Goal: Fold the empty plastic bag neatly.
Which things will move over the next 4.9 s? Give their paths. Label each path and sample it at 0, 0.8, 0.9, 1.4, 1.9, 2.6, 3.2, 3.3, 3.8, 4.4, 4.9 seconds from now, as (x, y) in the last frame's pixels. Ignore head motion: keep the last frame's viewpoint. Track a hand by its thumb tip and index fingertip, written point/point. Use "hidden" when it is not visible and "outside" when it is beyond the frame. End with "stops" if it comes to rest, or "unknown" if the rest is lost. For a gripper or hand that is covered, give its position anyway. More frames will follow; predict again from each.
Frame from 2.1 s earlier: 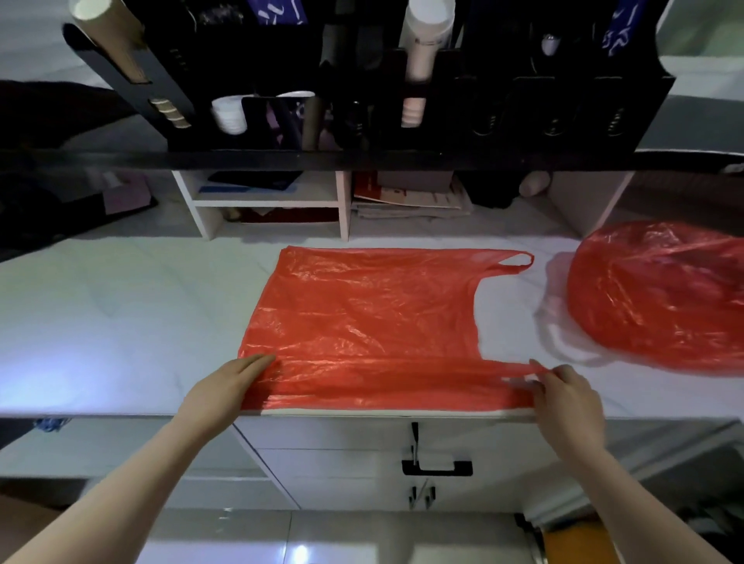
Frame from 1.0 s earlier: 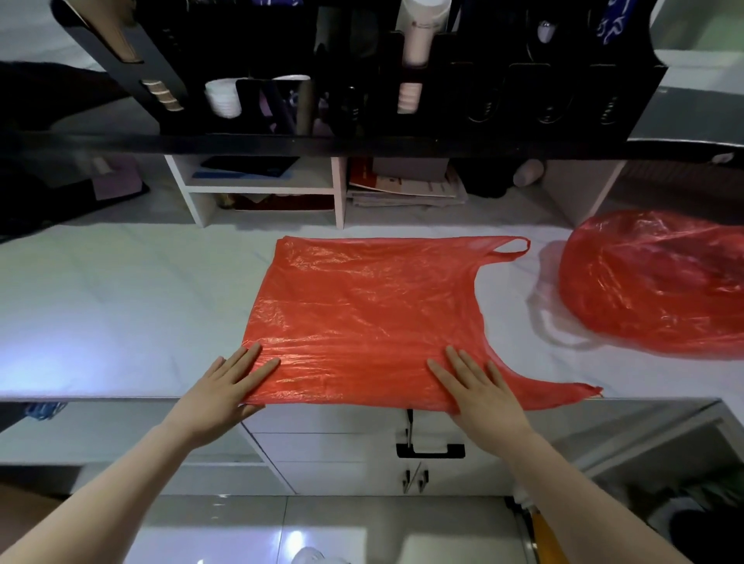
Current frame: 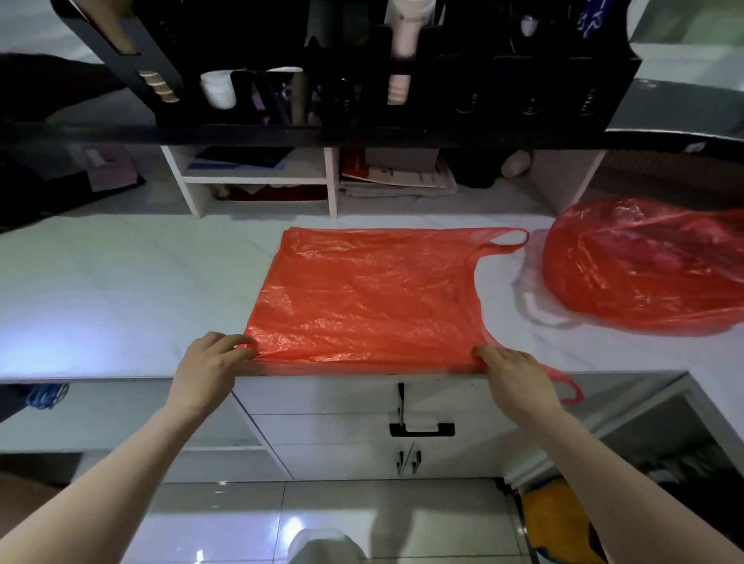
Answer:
red plastic bag: (374, 299) (381, 280) (377, 272) (383, 262) (383, 273) (350, 280) (324, 252) (323, 249) (324, 246) (381, 244) (382, 239)
left hand: (226, 357)/(250, 352) (214, 274)/(220, 271) (229, 271)/(223, 258) (232, 270)/(236, 255) (234, 275)/(238, 272) (210, 281)/(215, 283) (210, 273)/(215, 276) (208, 271)/(214, 275) (201, 265)/(209, 269) (294, 283)/(287, 279) (267, 264)/(276, 267)
right hand: (501, 372)/(482, 356) (543, 295)/(522, 277) (543, 286)/(523, 267) (558, 268)/(538, 248) (561, 262)/(544, 253) (491, 238)/(489, 235) (391, 258)/(398, 247) (387, 259)/(394, 249) (395, 248)/(395, 226) (445, 260)/(460, 252) (463, 244)/(476, 251)

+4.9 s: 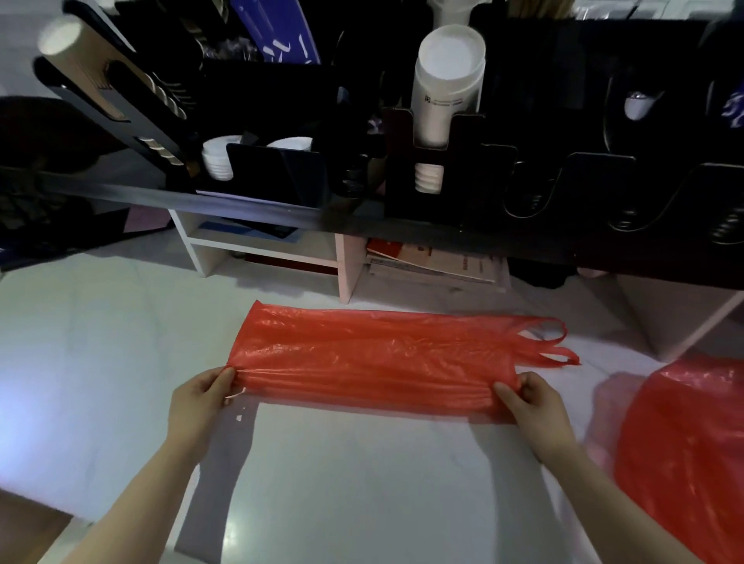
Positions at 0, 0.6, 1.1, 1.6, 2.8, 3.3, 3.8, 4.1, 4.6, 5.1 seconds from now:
red plastic bag: (381, 361) (407, 365) (413, 354) (414, 372) (382, 442) (380, 448) (378, 444) (380, 440) (389, 433) (412, 415)
left hand: (229, 370)/(240, 375) (253, 378)/(267, 363) (266, 367)/(270, 354) (270, 390)/(279, 378) (214, 423)/(228, 423) (213, 465)/(233, 409) (303, 444)/(300, 392) (305, 446)/(300, 392) (323, 440)/(313, 389) (336, 396)/(324, 362)
right hand: (495, 385)/(513, 401) (541, 392)/(541, 397) (561, 375)/(560, 379) (558, 406)/(554, 415) (556, 502)/(551, 491) (549, 498)/(560, 494) (540, 506)/(530, 475) (543, 492)/(530, 468) (468, 449)/(479, 413) (426, 432)/(442, 388)

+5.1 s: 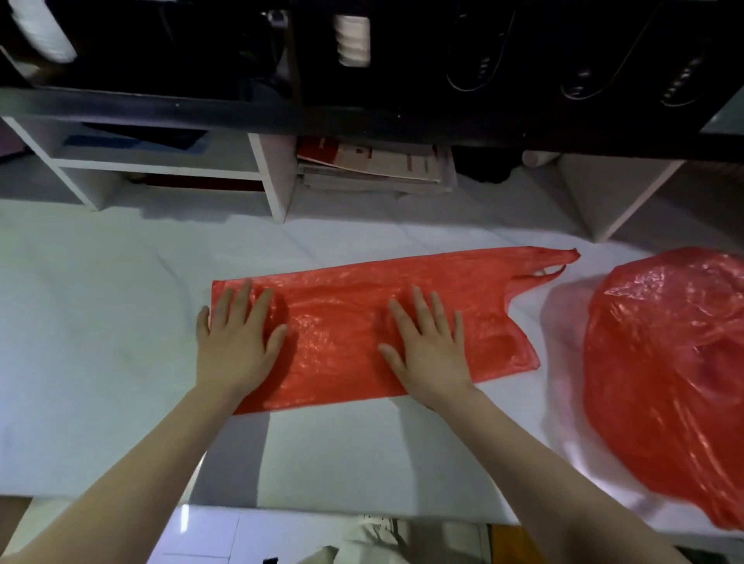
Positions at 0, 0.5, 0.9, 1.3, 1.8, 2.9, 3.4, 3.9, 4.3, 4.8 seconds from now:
red plastic bag: (366, 329) (377, 331) (380, 327) (371, 315) (351, 332) (385, 363) (389, 317) (369, 326) (381, 343) (394, 387)
left hand: (283, 324)/(264, 291) (308, 327)/(288, 286) (310, 326)/(290, 286) (277, 293)/(271, 275) (246, 339)/(246, 310) (306, 383)/(300, 398) (312, 363)/(302, 362) (362, 428)/(354, 361) (356, 461)/(347, 388) (317, 525)/(337, 491)
right hand: (382, 343)/(394, 298) (459, 270)/(480, 251) (475, 265)/(498, 249) (428, 337)/(445, 305) (363, 390)/(399, 350) (431, 351)/(434, 318) (446, 310)/(490, 272) (399, 458)/(393, 387) (413, 509)/(415, 406) (462, 524)/(453, 503)

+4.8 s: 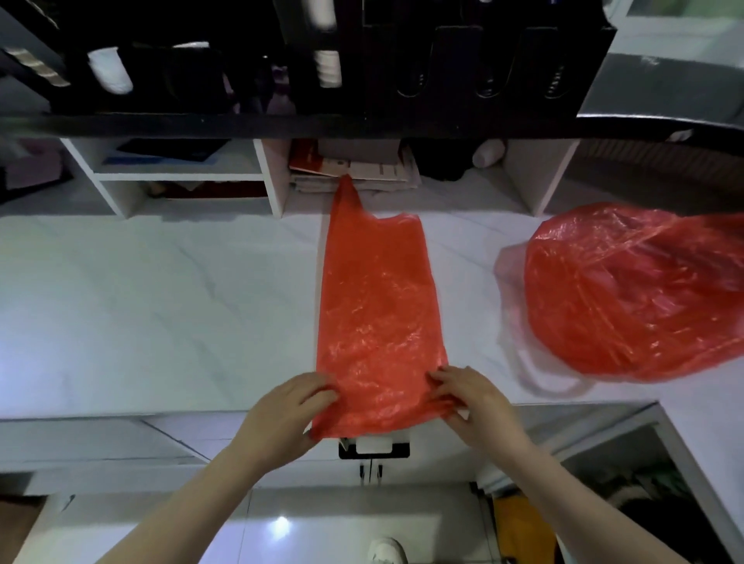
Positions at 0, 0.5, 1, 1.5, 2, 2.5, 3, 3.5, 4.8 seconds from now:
red plastic bag: (378, 314) (370, 304) (368, 304) (366, 307) (361, 306) (362, 302) (366, 302) stops
left hand: (325, 428)/(338, 396) (323, 360)/(313, 377) (323, 364)/(316, 344) (352, 373)/(349, 354) (339, 379)/(329, 363) (327, 360)/(318, 368) (349, 378)/(364, 345) (378, 420)/(377, 357) (326, 365)/(313, 344)
right hand: (441, 418)/(431, 398) (441, 365)/(449, 385) (434, 359)/(446, 376) (437, 359)/(448, 377) (442, 352)/(445, 355) (435, 352)/(443, 359) (429, 352)/(440, 349) (406, 406)/(411, 353) (434, 352)/(449, 363)

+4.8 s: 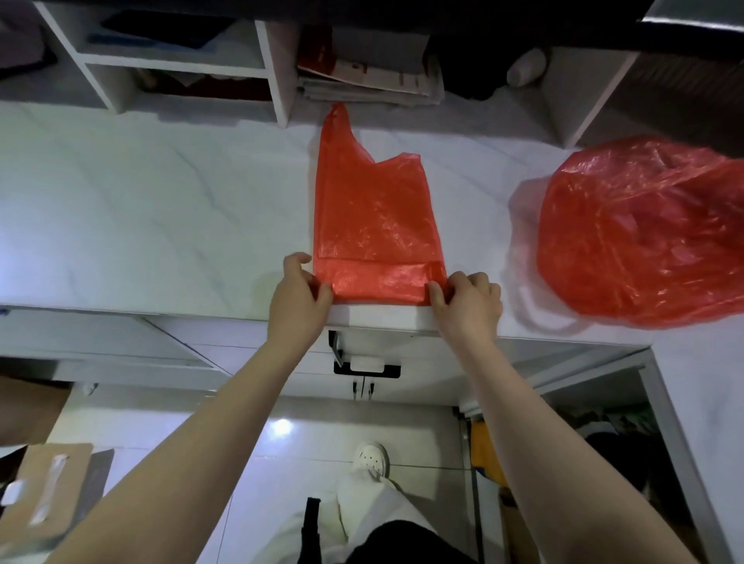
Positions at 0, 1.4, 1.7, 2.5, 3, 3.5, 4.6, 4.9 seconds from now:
red plastic bag: (375, 227) (373, 250) (374, 241) (373, 256) (381, 258) (381, 255) (374, 267) (367, 276)
left hand: (325, 282)/(313, 261) (309, 315)/(319, 298) (316, 284)/(310, 277) (345, 335)/(344, 286) (319, 286)/(322, 268) (351, 294)/(356, 277) (318, 282)/(315, 249) (347, 302)/(348, 260)
right hand: (435, 280)/(448, 293) (424, 334)/(430, 292) (434, 291)/(445, 304) (418, 344)/(428, 279) (436, 294)/(451, 290) (425, 295)/(440, 261) (425, 308)/(430, 277) (396, 338)/(406, 289)

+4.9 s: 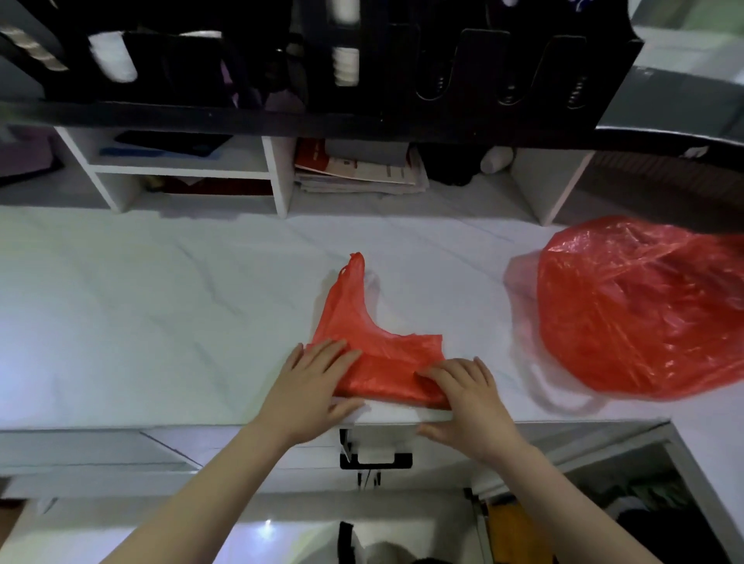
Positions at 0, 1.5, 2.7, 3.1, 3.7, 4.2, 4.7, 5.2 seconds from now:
red plastic bag: (374, 361) (319, 356) (304, 319) stops
red plastic bag: (644, 307) (644, 307) (667, 303) (723, 234) outside outside outside outside
left hand: (361, 396)/(357, 348) (246, 336)/(270, 309) (510, 271)/(508, 218) (577, 289)/(556, 248) (729, 280)/(743, 265) (569, 229)/(575, 221) (484, 237)/(493, 232) (476, 324)/(490, 316)
right hand: (413, 431)/(417, 374) (363, 352)/(369, 348) (659, 378)/(664, 334) (712, 307)/(702, 279) outside outside outside outside

